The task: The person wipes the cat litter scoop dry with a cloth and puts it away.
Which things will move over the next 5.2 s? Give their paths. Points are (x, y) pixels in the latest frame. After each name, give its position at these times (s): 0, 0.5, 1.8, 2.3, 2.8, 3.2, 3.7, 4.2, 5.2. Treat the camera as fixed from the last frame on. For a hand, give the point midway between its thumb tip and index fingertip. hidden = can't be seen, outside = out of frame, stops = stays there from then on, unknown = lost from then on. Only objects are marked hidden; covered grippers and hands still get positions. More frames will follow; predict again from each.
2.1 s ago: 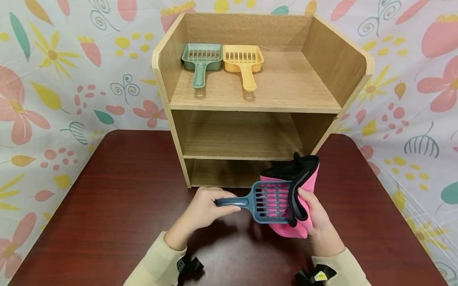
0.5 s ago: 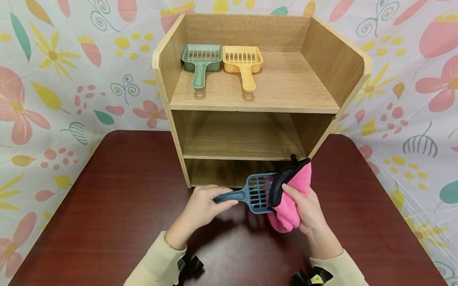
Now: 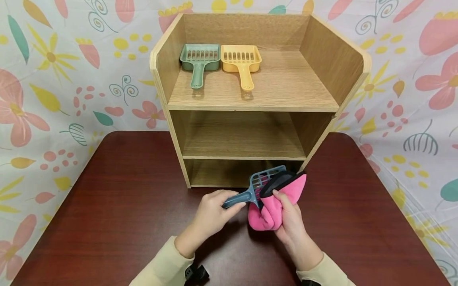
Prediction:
blue cat litter scoop: (260, 185) (264, 185) (264, 183) (254, 190) (258, 206) (257, 202) (251, 193) (255, 202) (257, 202)
pink cloth with black trim: (275, 202) (275, 205) (274, 204) (282, 196) (286, 198) (287, 198) (289, 200) (287, 199) (297, 203)
left hand: (250, 201) (253, 206) (253, 205) (241, 201) (243, 213) (244, 206) (236, 200) (242, 207) (245, 208)
right hand: (281, 188) (278, 190) (280, 188) (283, 187) (285, 191) (287, 190) (293, 187) (289, 188) (281, 195)

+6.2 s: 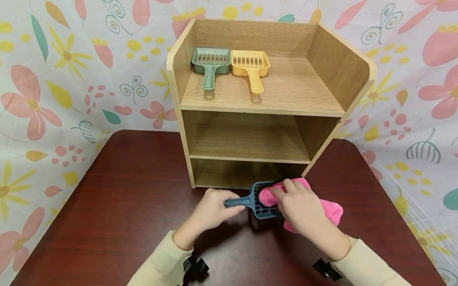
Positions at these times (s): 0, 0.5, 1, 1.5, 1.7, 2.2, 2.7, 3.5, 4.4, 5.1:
blue cat litter scoop: (260, 201) (261, 198) (259, 195) (260, 198) (261, 199) (260, 196) (263, 202) (261, 198) (265, 190) (303, 128)
pink cloth with black trim: (300, 203) (295, 207) (301, 202) (305, 203) (296, 211) (303, 206) (300, 202) (309, 203) (313, 210) (317, 218)
left hand: (250, 207) (250, 205) (248, 202) (249, 203) (251, 204) (249, 202) (252, 205) (249, 201) (245, 192) (273, 137)
right hand: (285, 194) (277, 202) (289, 200) (290, 196) (278, 204) (287, 203) (282, 196) (294, 190) (317, 194) (325, 198)

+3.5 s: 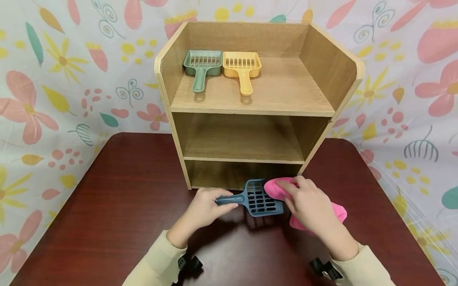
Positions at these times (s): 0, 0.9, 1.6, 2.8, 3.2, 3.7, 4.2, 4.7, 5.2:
blue cat litter scoop: (255, 199) (257, 190) (290, 128) (295, 86) (294, 81) (288, 73) (287, 72) stops
pink cloth with black trim: (303, 203) (308, 210) (313, 218) (314, 219) (316, 219) (326, 214) (325, 221) (323, 228) (323, 223)
left hand: (243, 202) (236, 193) (260, 138) (296, 120) (302, 117) (299, 105) (298, 102) stops
right hand: (288, 191) (312, 195) (320, 198) (325, 213) (333, 212) (348, 204) unknown

